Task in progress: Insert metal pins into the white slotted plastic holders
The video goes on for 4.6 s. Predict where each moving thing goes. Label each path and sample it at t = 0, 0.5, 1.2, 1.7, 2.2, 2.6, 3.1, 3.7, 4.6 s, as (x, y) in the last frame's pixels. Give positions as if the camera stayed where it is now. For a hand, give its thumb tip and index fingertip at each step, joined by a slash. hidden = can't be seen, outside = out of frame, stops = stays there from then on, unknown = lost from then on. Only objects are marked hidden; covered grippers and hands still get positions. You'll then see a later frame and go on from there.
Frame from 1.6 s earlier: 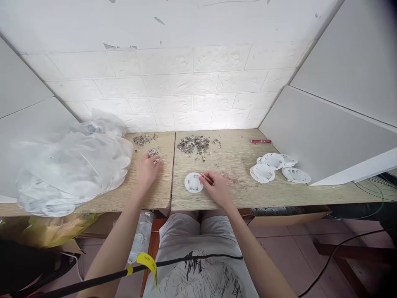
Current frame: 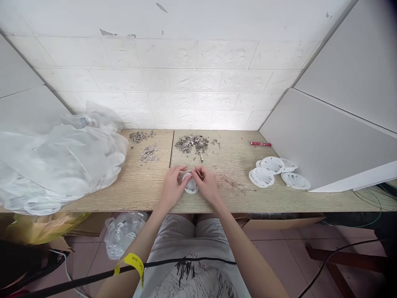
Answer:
left hand: (189, 175)/(188, 168) (189, 178)/(185, 164) (195, 183)/(194, 170) (194, 182)/(192, 169) (193, 183)/(192, 170) (194, 182)/(192, 169) (194, 181)/(192, 169) (193, 180)/(192, 170) (196, 184)/(191, 172)

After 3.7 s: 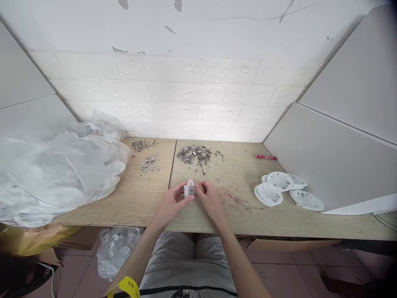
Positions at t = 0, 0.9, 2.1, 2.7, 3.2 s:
left hand: (195, 196)/(193, 184) (197, 201)/(192, 186) (198, 203)/(193, 192) stops

